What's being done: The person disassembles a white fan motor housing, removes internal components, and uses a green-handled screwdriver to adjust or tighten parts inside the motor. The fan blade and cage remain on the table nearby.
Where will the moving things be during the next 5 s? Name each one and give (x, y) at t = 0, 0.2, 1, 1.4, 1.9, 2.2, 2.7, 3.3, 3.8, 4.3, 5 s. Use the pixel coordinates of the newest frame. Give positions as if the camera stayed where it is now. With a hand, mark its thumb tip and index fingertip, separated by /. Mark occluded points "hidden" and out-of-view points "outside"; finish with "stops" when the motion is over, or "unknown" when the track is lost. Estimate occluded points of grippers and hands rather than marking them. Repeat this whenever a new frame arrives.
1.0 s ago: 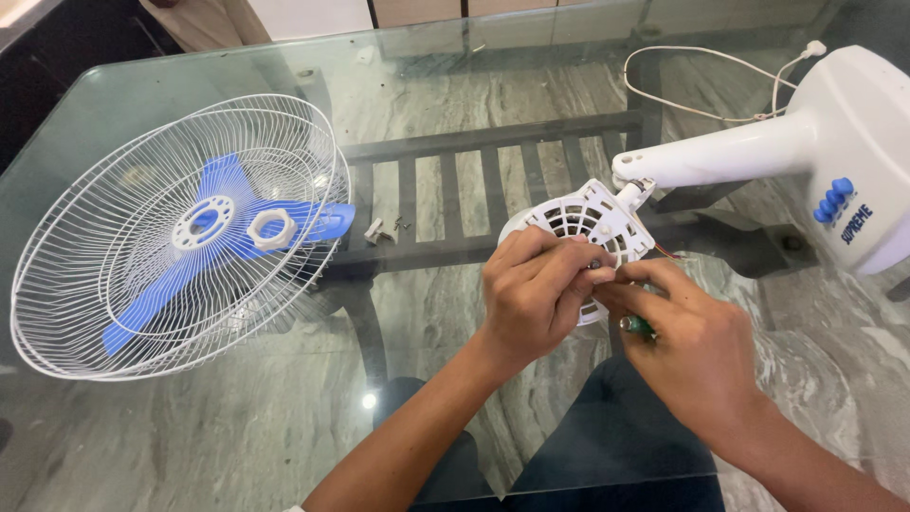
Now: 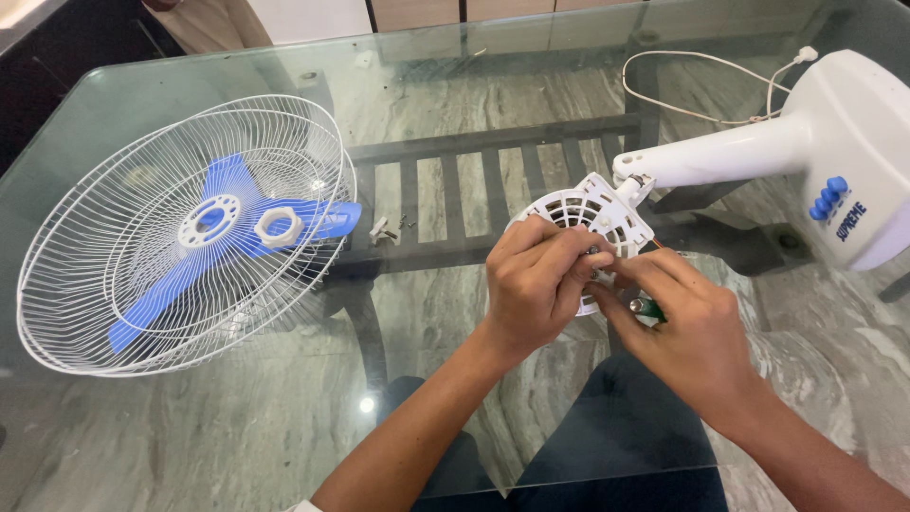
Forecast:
green-handled screwdriver: (648, 306) (648, 307) (649, 306) (636, 309) (660, 297) (648, 299) (646, 295) (652, 292) (662, 286) (644, 299) (648, 280)
left hand: (608, 252)/(599, 248) (608, 249)/(600, 246) (609, 249)/(602, 246) (616, 258)/(603, 253) (604, 244)/(598, 240) (602, 242)/(595, 236) (604, 245)/(598, 241) (602, 237)/(599, 233) (604, 240)/(598, 236) (608, 241)/(600, 235) (605, 234)/(597, 225)
right hand: (601, 297)/(612, 268) (602, 293)/(610, 273) (609, 295)/(607, 266) (631, 311)/(612, 276) (607, 292)/(611, 258) (598, 287)/(600, 264) (602, 290)/(604, 269) (604, 284)/(614, 263) (606, 285)/(616, 259) (637, 295)/(606, 268) (599, 287)/(598, 254)

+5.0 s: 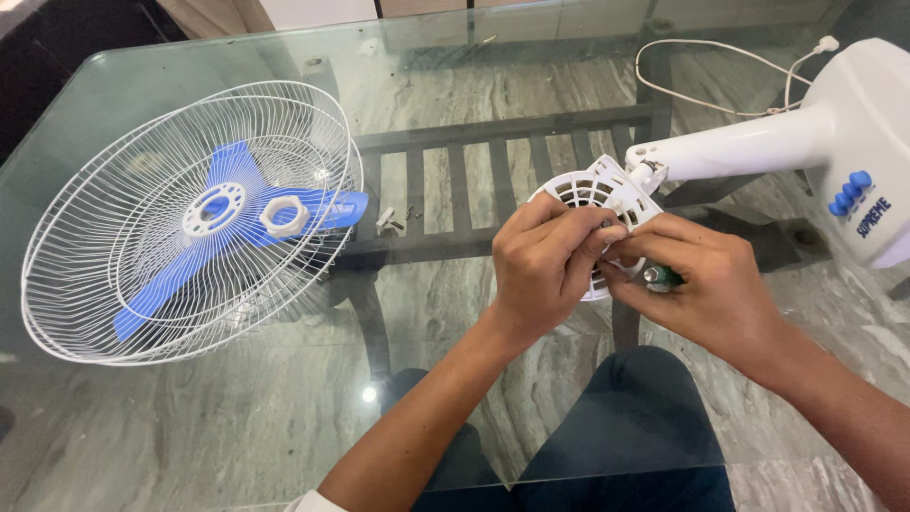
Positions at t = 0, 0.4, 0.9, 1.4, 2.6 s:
white fan motor housing: (593, 223) (593, 223) (596, 223) (595, 222) (593, 198)
green-handled screwdriver: (661, 274) (651, 287) (662, 287) (668, 287) (709, 116)
left hand: (619, 227)/(611, 218) (616, 229)/(613, 222) (618, 231)/(612, 222) (612, 227)/(608, 220) (611, 125)/(610, 134)
right hand: (610, 281)/(611, 248) (635, 287)/(624, 260) (615, 279)/(618, 259) (617, 275)/(620, 255) (771, 85)/(688, 155)

